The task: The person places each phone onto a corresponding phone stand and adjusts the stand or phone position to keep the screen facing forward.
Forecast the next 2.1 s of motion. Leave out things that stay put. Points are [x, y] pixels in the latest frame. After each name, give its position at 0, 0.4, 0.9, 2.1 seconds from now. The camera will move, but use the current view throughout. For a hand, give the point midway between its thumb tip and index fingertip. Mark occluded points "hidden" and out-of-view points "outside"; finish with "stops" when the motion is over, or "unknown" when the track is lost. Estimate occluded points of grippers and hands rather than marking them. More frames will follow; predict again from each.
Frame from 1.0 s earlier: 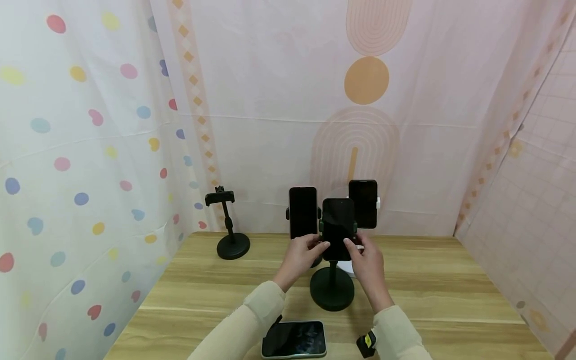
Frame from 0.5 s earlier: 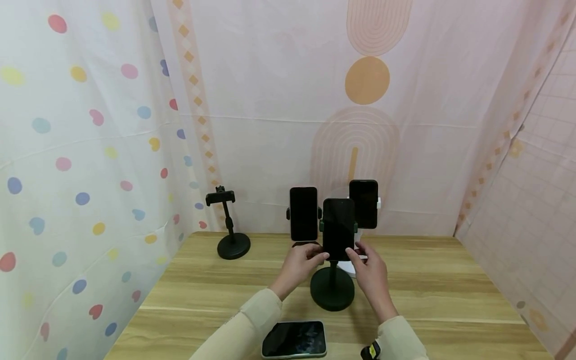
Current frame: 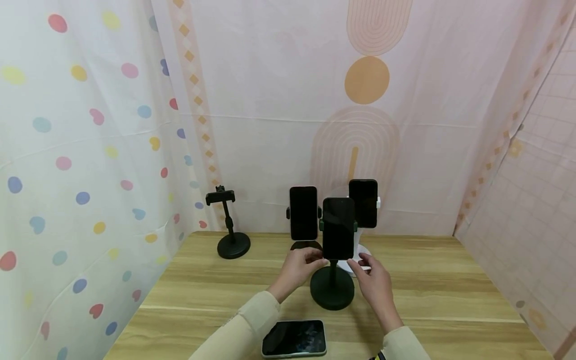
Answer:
left hand: [312, 257] [300, 263] [272, 273] [226, 247]
right hand: [340, 256] [340, 265] [337, 287] [338, 305]

